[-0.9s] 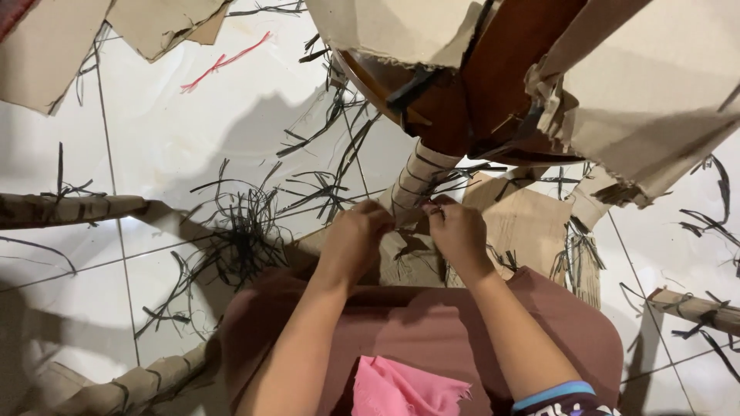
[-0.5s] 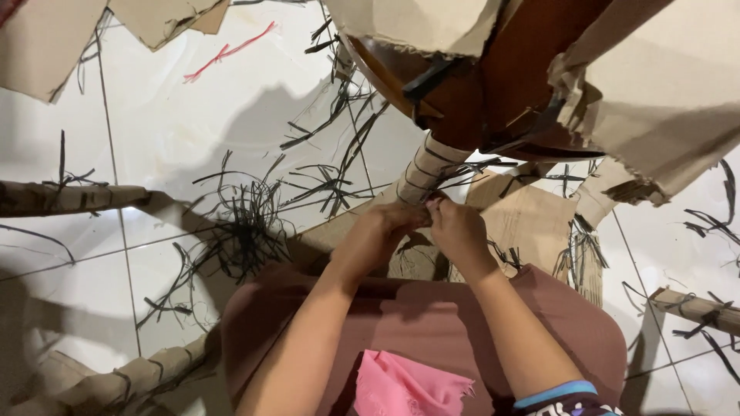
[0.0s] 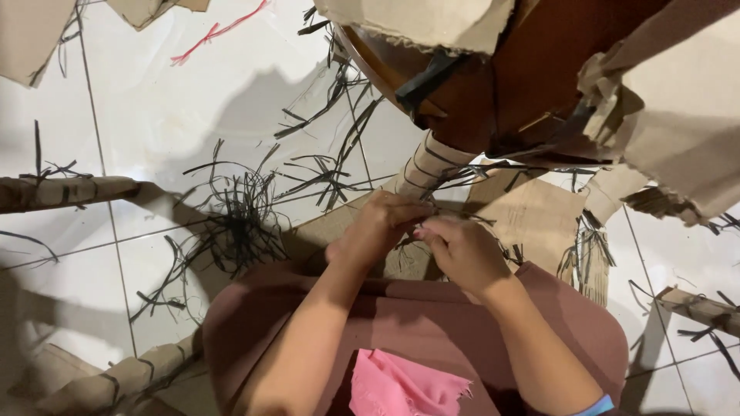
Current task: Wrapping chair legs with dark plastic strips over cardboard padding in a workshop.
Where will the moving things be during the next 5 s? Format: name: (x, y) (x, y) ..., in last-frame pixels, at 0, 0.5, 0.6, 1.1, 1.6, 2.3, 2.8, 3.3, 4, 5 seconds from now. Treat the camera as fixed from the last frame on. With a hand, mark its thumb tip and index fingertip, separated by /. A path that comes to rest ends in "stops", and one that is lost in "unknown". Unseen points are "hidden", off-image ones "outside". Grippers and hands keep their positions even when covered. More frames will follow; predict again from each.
dark plastic strip: (425, 208) (421, 212) (422, 210) (414, 213) (406, 214) (428, 201) (433, 210) (423, 210) stops
left hand: (424, 217)/(437, 211) (416, 222)/(423, 217) (420, 225)/(423, 220) (412, 222)/(418, 225) (394, 201)/(396, 219) (410, 207)/(412, 212) (426, 208)/(424, 206) (428, 210)/(424, 207) (429, 211)/(422, 203) (423, 205)/(422, 204)
right hand: (425, 229)/(425, 231) (429, 223)/(425, 214) (423, 218)/(420, 211) (415, 218)/(414, 212) (417, 226)/(414, 235) (456, 204)/(452, 202) (446, 234)/(446, 252) (430, 236)/(433, 254) (431, 206)/(432, 206) (428, 214)/(430, 209)

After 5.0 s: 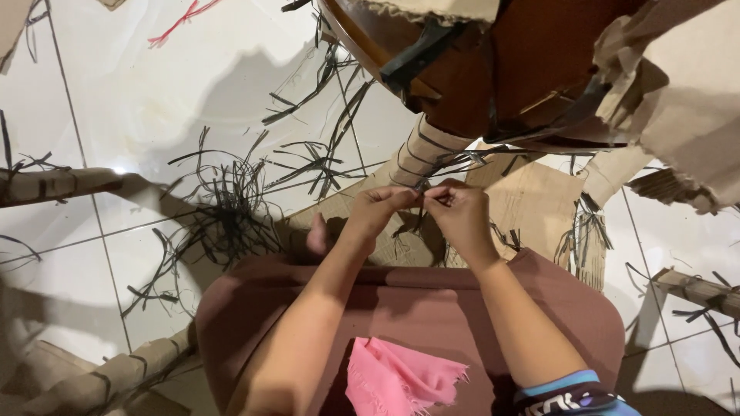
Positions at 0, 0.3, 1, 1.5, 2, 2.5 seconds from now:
cardboard-wrapped wooden chair: (505, 60) (507, 60) (508, 60) (511, 57) (498, 53) (481, 12)
dark plastic strip: (421, 194) (421, 193) (418, 190) (419, 192) (415, 169) (415, 169)
left hand: (417, 193)/(417, 192) (411, 195)/(413, 197) (415, 202)/(412, 199) (411, 202)/(412, 193) (402, 222)/(386, 202) (421, 285)/(409, 284)
right hand: (423, 202)/(426, 197) (426, 201)/(424, 195) (426, 199)/(429, 189) (425, 206)/(433, 193) (454, 206)/(463, 178) (436, 312)/(438, 309)

